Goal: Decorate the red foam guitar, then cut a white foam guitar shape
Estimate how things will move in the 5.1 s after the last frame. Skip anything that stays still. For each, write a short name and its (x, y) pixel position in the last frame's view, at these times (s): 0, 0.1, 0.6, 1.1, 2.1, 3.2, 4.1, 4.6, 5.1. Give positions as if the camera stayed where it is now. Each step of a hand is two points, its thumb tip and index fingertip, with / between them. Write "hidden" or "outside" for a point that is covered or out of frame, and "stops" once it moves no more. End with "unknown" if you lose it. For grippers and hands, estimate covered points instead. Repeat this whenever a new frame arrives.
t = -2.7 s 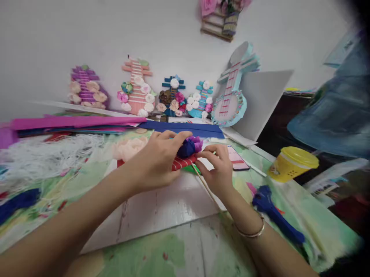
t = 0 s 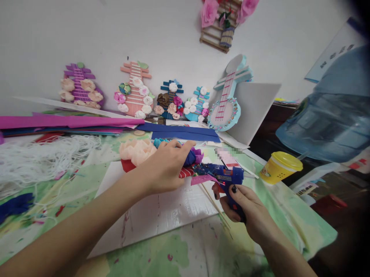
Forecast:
blue hot glue gun: (225, 179) (225, 178) (221, 177) (221, 177) (226, 176) (226, 176) (236, 180) (228, 178) (226, 177)
left hand: (180, 173)/(195, 146) (181, 173)/(195, 146) (182, 174)/(195, 146) (183, 174)/(195, 147) (180, 174)/(195, 150) (181, 174)/(199, 156) (181, 175)/(198, 155) (188, 176)/(201, 154) (188, 177)/(201, 154)
right hand: (228, 185)/(217, 194) (228, 184)/(217, 193) (224, 184)/(219, 197) (223, 184)/(223, 200) (229, 184)/(224, 197) (229, 183)/(223, 196) (237, 188)/(226, 195) (230, 183)/(221, 196) (228, 183)/(226, 197)

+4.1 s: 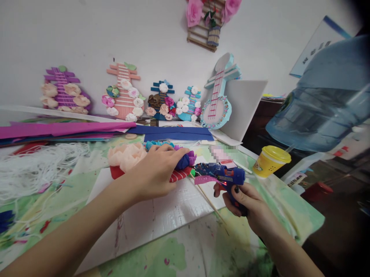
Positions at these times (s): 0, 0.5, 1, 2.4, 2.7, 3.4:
blue hot glue gun: (227, 178) (219, 176) (217, 175) (216, 183) (209, 197) (263, 200)
right hand: (229, 185)/(220, 193) (222, 181)/(215, 194) (220, 181)/(219, 195) (221, 199)/(215, 194) (216, 207)/(213, 194) (266, 207)/(266, 200)

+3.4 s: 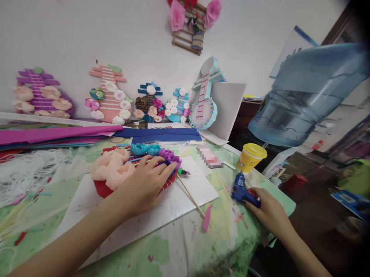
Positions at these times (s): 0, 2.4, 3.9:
red foam guitar with paper flowers: (135, 166) (138, 163) (137, 151)
left hand: (161, 182)/(178, 164) (110, 168)/(115, 162) (130, 195)/(129, 190)
right hand: (247, 199)/(248, 193) (192, 157)/(190, 154) (185, 165)/(184, 167)

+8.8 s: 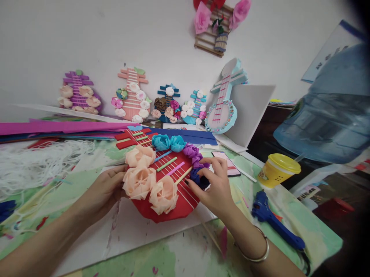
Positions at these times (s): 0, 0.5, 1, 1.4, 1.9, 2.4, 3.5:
left hand: (139, 175)/(143, 173) (138, 174)/(144, 168) (138, 174)/(142, 166) (138, 175)/(143, 165) (135, 171)/(139, 164) (138, 174)/(141, 163) (134, 172)/(137, 165)
right hand: (192, 178)/(198, 181) (197, 172)/(194, 182) (192, 178)/(200, 178) (198, 174)/(197, 179) (212, 171)/(205, 167) (199, 178)/(189, 181) (206, 176)/(197, 172)

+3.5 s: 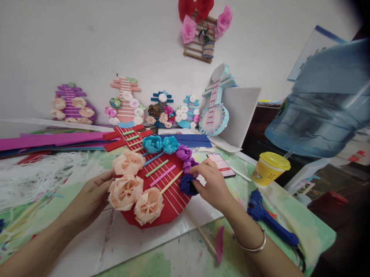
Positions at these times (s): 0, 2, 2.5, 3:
red foam guitar with paper flowers: (157, 175) hidden (135, 162) (131, 191)
right hand: (198, 179)/(189, 176) (193, 151)/(191, 151) (177, 165)/(173, 162) (212, 210)/(207, 210)

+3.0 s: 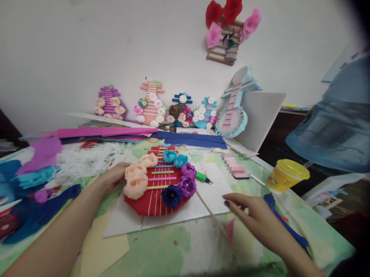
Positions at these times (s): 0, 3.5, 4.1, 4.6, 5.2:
red foam guitar with paper flowers: (160, 178) (167, 185) (170, 177) stops
blue hot glue gun: (280, 218) (241, 189) (218, 205) (212, 207) (205, 209)
left hand: (140, 173)/(138, 173) (134, 220)/(134, 207) (180, 199)/(177, 193) (176, 199)/(177, 196) (176, 201)/(177, 201)
right hand: (227, 202)/(222, 203) (233, 204)/(227, 198) (213, 214)/(208, 217) unknown

